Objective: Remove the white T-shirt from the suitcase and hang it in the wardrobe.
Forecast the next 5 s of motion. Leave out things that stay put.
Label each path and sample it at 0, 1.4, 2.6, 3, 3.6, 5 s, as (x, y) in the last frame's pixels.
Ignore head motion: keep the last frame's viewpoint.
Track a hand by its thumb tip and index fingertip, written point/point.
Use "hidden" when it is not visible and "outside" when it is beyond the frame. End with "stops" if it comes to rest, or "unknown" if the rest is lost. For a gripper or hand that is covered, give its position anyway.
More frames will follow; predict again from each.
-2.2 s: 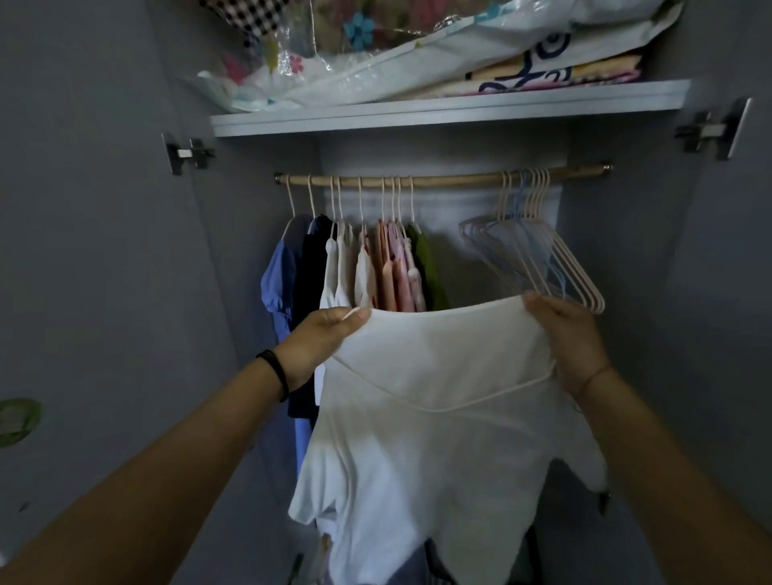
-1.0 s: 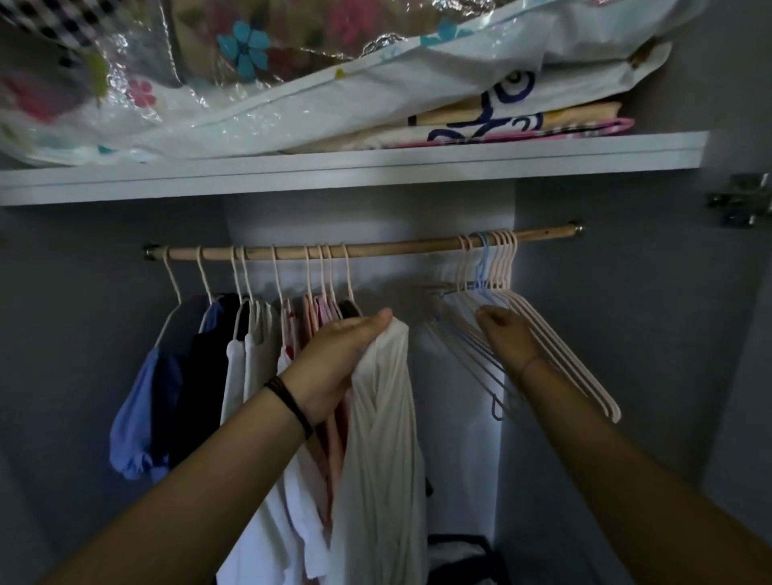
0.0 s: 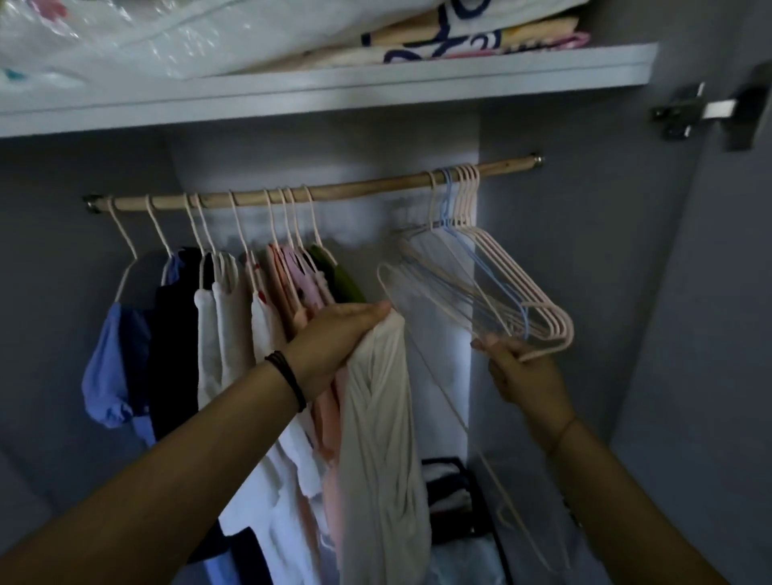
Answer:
white T-shirt: (384, 464) (370, 543) (446, 536) (465, 526) (381, 509) outside
pale pink hanger: (473, 392) (449, 404) (473, 407) (470, 361) (369, 351) (481, 579)
left hand: (388, 303)/(402, 316) (328, 321)/(355, 322) (355, 339)/(352, 351) (344, 348)/(341, 378) (246, 366)/(255, 373) (435, 514)/(437, 536)
right hand: (491, 335)/(473, 345) (525, 410)/(497, 424) (452, 371)/(470, 405) (446, 311)/(454, 340) (475, 307)/(466, 320) outside

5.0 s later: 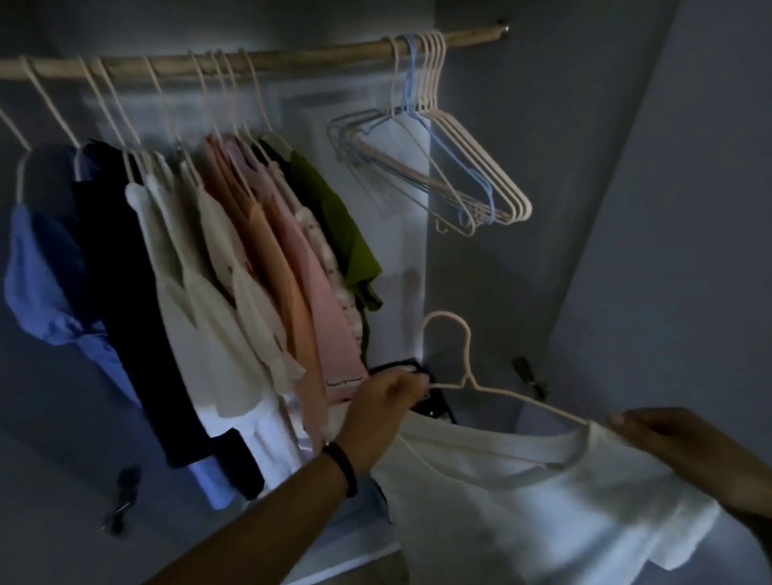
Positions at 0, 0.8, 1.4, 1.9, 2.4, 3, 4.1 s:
white T-shirt: (531, 513) (567, 480) (533, 375) (454, 327) (466, 413) (453, 369) (447, 400)
pale pink hanger: (473, 410) (510, 344) (465, 232) (408, 199) (435, 292) (399, 246) (408, 276)
left hand: (425, 375)/(429, 390) (596, 388)/(598, 410) (526, 257)/(508, 239) (452, 224)/(458, 225) (473, 321)/(483, 325) (434, 282)/(422, 279) (441, 315)/(426, 296)
right hand: (611, 410)/(621, 453) (634, 395)/(576, 427) (563, 309)/(562, 344) (480, 264)/(464, 263) (492, 365)/(486, 360) (465, 315)/(450, 315) (460, 366)/(453, 355)

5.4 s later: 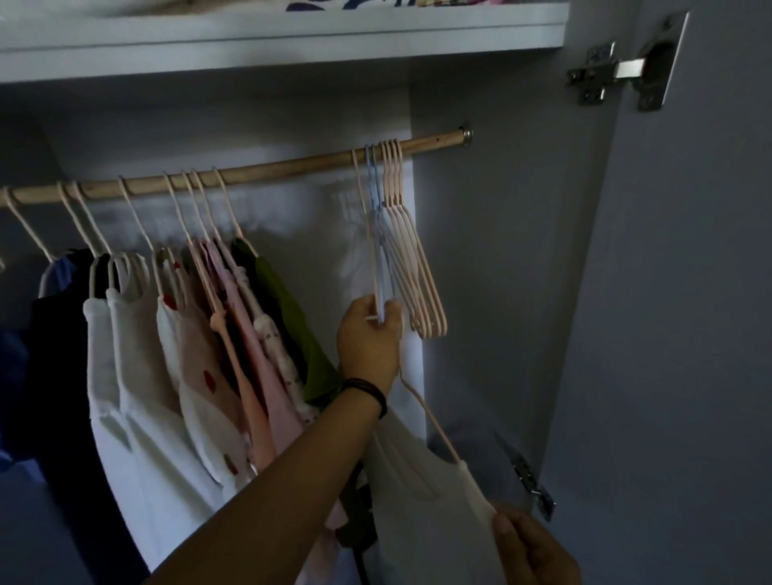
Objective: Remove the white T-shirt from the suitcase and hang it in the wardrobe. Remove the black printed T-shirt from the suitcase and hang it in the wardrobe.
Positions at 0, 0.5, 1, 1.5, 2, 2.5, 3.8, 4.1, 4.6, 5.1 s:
white T-shirt: (428, 513) (421, 530) (413, 547) (387, 496) (370, 370) (330, 360) (332, 405) stops
pale pink hanger: (410, 404) (392, 420) (377, 434) (354, 317) (312, 215) (264, 235) (267, 261) stops
pale pink hanger: (372, 253) (359, 265) (389, 256) stops
left hand: (400, 297)/(391, 308) (364, 317)/(370, 316) (376, 400)/(362, 406) (398, 351)/(402, 351) (352, 237)/(364, 239) (299, 266)/(311, 263) outside unknown

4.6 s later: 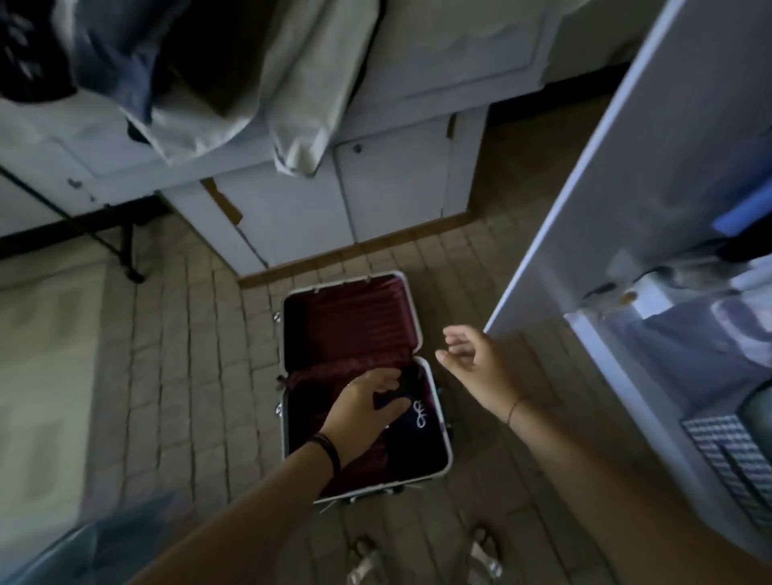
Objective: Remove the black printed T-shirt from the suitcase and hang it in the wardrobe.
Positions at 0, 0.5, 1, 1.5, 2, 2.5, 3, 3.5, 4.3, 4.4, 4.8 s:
black printed T-shirt: (413, 428) (413, 428) (399, 419) (374, 401) (369, 427) (491, 317) (769, 141) outside hidden hidden outside
left hand: (408, 400)/(400, 371) (380, 429)/(373, 422) (388, 415)/(391, 427) (371, 400)/(370, 398) (366, 413)/(369, 397) (422, 291)/(400, 249) (497, 44)/(524, 60) unknown
right hand: (438, 355)/(442, 337) (402, 411)/(412, 396) (399, 404)/(412, 396) (379, 393)/(379, 388) (362, 368)/(370, 314) (480, 212)/(471, 204) outside unknown

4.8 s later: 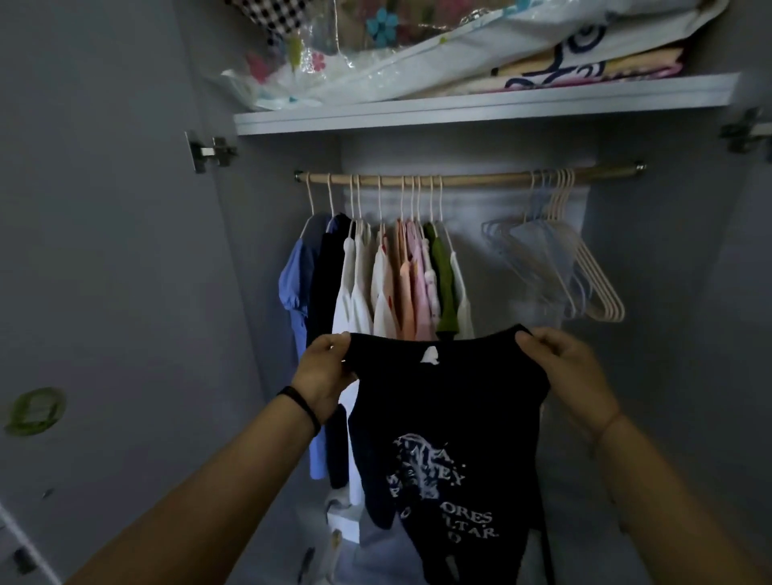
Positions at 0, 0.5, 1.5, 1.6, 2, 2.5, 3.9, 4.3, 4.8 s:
black printed T-shirt: (449, 452) (431, 387) (462, 308) (461, 311) (431, 372) (409, 416) (414, 408) (432, 415) (456, 429)
pale pink hanger: (531, 259) (531, 259) (518, 242) (518, 238) (532, 335) (510, 272) (454, 347) (464, 349) (474, 359)
left hand: (349, 335)/(362, 343) (404, 273)/(418, 272) (456, 233)/(465, 239) (455, 236)/(465, 242) (445, 268)/(442, 268) (428, 304)/(437, 312) (355, 276)/(363, 278) (349, 272)/(356, 273) (392, 281)/(393, 288)
right hand: (515, 335)/(510, 347) (512, 315)/(527, 344) (531, 238)/(523, 247) (533, 235)/(521, 245) (536, 296)/(532, 312) (574, 279)/(542, 276) (489, 350)/(479, 370) (496, 346)/(493, 370) (477, 346)/(476, 364)

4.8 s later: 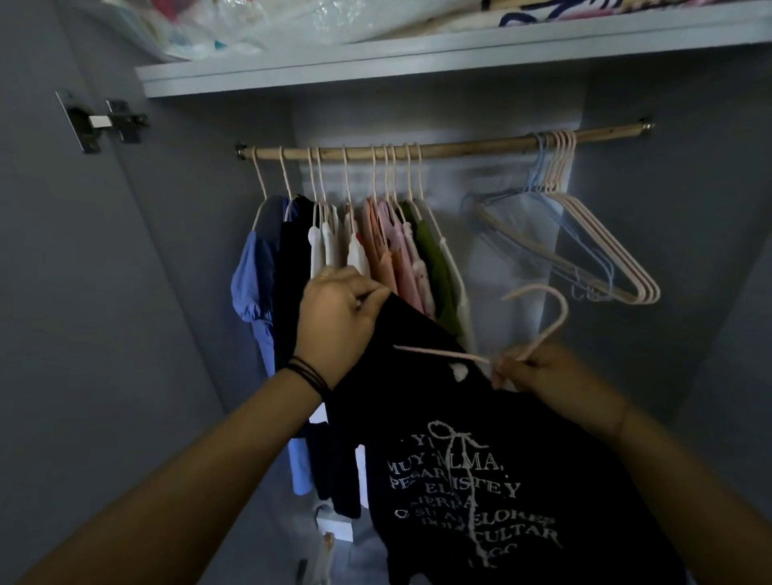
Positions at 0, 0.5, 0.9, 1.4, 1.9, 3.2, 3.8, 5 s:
black printed T-shirt: (482, 476) (492, 464) (398, 439) (411, 445) (371, 439) outside outside (496, 306)
pale pink hanger: (489, 374) (484, 316) (417, 290) (374, 327) (369, 284) (590, 508) (622, 431) (458, 187)
left hand: (381, 288)/(382, 296) (367, 303)/(370, 317) (291, 269)/(302, 279) (256, 322)/(267, 328) (243, 298)/(251, 312) (540, 485)/(519, 465) (731, 525)/(726, 541) (494, 206)/(499, 214)
right hand: (493, 359)/(496, 387) (496, 283)/(481, 299) (553, 364)/(527, 375) (556, 289)/(548, 305) (528, 290)/(505, 289) outside (762, 580)/outside (509, 231)/(494, 245)

